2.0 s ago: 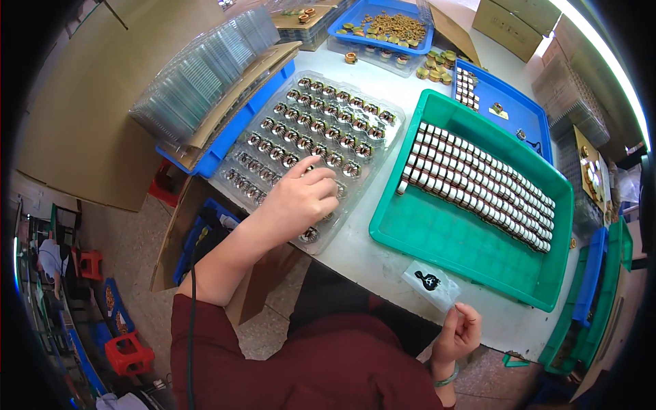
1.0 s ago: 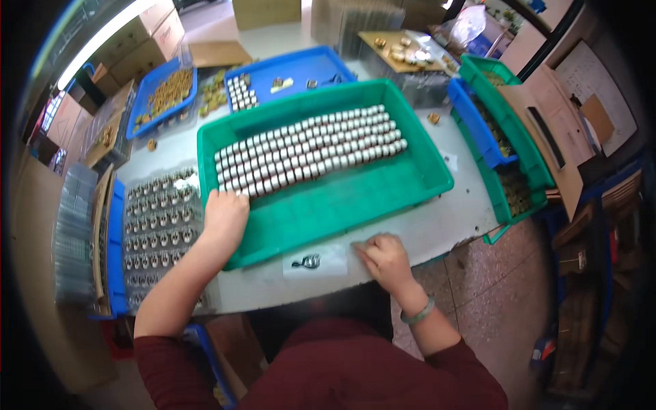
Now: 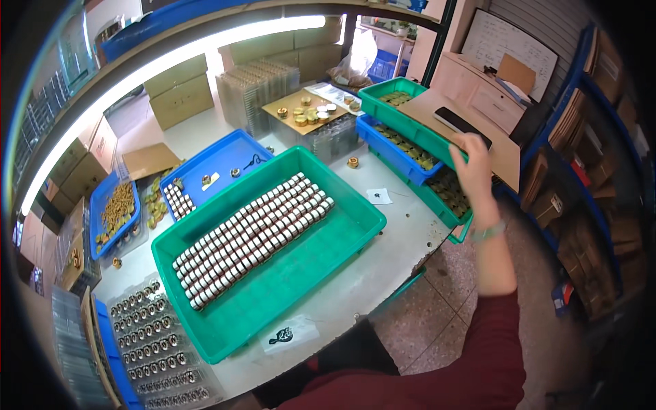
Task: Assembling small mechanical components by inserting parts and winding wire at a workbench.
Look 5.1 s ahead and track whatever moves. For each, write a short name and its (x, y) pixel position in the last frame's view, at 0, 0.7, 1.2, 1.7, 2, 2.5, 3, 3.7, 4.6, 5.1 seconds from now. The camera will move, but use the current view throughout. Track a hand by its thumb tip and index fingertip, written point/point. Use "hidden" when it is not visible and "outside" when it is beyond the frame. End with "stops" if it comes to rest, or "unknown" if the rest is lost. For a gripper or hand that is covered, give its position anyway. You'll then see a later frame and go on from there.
smartphone: (461, 126) (461, 131) (479, 130) (416, 223) (423, 235) (417, 245) (410, 241) stops
left hand: (260, 408)/(265, 403) (284, 381)/(292, 380) (279, 347)/(288, 347) (278, 363)/(287, 365) (277, 385)/(287, 386) (282, 385)/(290, 389) (283, 390)/(286, 389) (285, 392)/(284, 388) stops
right hand: (453, 149)/(456, 140) (463, 135)/(475, 122) (478, 123)/(469, 122) (440, 216)/(412, 199) (447, 226)/(420, 210) (436, 231)/(410, 225) (432, 224)/(428, 221) (421, 265)/(429, 240) (421, 246)/(422, 233) (426, 246)/(427, 233)

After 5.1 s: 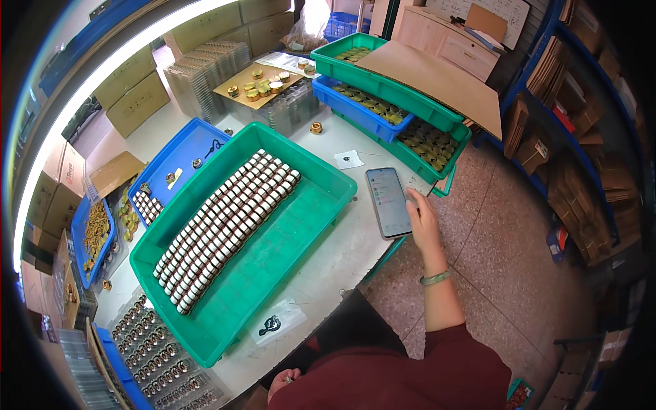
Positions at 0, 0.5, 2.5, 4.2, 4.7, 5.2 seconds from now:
right hand: (408, 206)/(407, 192) (414, 218)/(416, 195) (417, 203)/(409, 209) (414, 202)/(410, 195) (411, 202)/(407, 196) (390, 221)/(404, 190)

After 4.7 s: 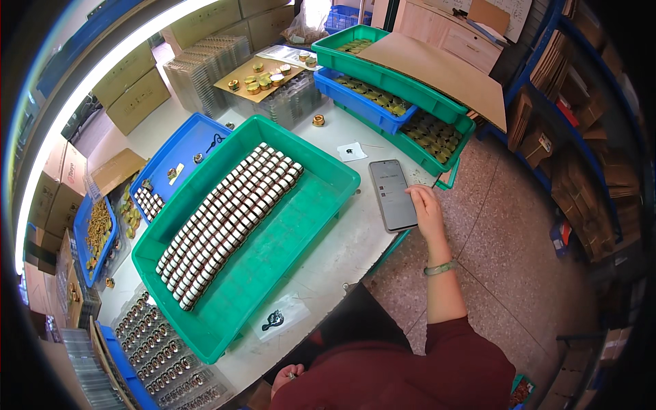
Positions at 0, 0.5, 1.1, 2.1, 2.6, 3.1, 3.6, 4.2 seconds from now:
copper-wound toroidal inductor: (292, 375) (295, 376) (300, 381) (267, 394) (270, 388) (292, 356) (291, 352) (271, 372)
thin copper wire applicator: hidden hidden (307, 296) (308, 294) (298, 309) (289, 307) (289, 306) (292, 342)
left hand: (298, 377)/(292, 375) (299, 377)/(293, 376) (301, 387)/(297, 380) (277, 399)/(258, 395) (279, 391)/(263, 388) (294, 363)/(287, 356) (292, 360)/(285, 353) (277, 377)/(261, 366)
right hand: (414, 194)/(410, 189) (394, 213)/(408, 182) (324, 287)/(319, 278) (324, 291)/(322, 291) (312, 305)/(309, 304) (302, 303)/(300, 303) (303, 303)/(302, 303) (293, 335)/(291, 333)

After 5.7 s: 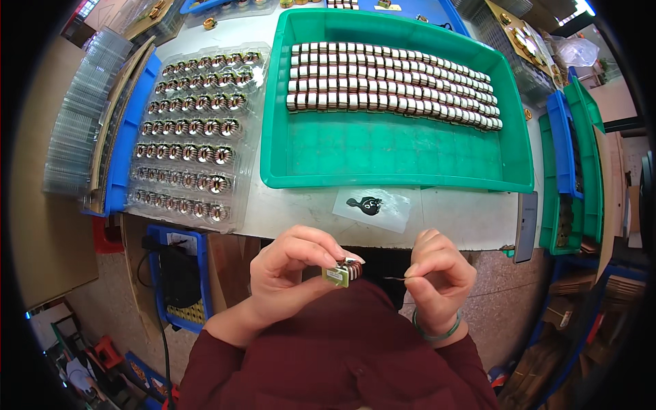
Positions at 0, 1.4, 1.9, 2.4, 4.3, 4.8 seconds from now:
copper-wound toroidal inductor: (342, 273) (350, 285) (348, 284) (341, 278) hidden hidden
thin copper wire applicator: (395, 278) hidden (375, 292) (381, 212) (372, 284) (372, 285)
left hand: (341, 282)/(328, 264) (346, 294)/(341, 294) (343, 291)/(337, 288) (338, 288)/(327, 279) unknown

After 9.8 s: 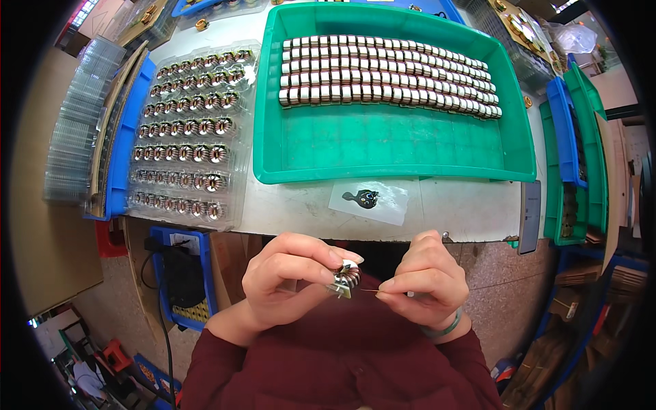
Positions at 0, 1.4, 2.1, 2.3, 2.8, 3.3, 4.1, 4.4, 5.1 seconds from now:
copper-wound toroidal inductor: hidden (351, 287) (354, 277) (359, 282) (367, 291) (368, 293) (363, 279) (383, 254) (370, 254)
thin copper wire applicator: (369, 290) hidden (381, 251) (372, 247) hidden hidden (407, 297) (416, 215) (423, 235)
right hand: (374, 288)/(382, 287) (355, 299)/(362, 272) (363, 283)/(362, 261) (359, 279)/(354, 261) (370, 292)/(367, 269) (362, 304)/(375, 278) (361, 286)/(373, 275) (381, 269)/(383, 247) (374, 263)/(378, 235)

